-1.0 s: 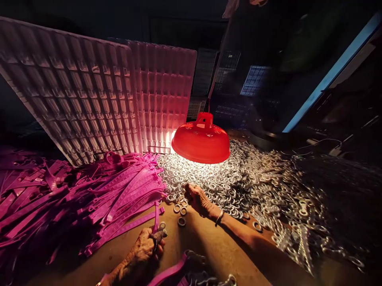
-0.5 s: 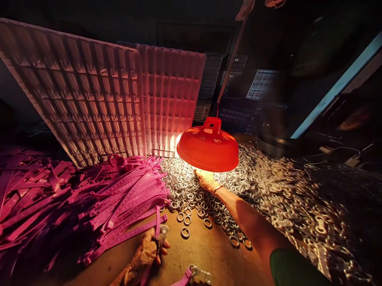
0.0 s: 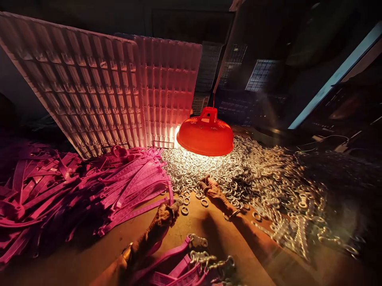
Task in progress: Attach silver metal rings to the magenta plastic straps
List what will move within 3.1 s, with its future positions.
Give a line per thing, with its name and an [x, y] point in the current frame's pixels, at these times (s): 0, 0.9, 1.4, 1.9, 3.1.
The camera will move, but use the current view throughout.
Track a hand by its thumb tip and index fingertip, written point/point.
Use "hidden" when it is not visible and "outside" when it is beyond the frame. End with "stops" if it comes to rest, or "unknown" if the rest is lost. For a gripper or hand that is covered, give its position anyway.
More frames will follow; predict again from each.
magenta strap with metal clip: [167, 222] [172, 222] [173, 217] [174, 212] [168, 229]
silver metal ring: [202, 185] [187, 209] [177, 219] [185, 210] hidden
left hand: [184, 203]/[183, 199] [184, 209]/[183, 218] unknown
right hand: [199, 183]/[200, 186] [187, 210]/[185, 210] [184, 219]/[182, 216] [198, 191]/[199, 193] unknown

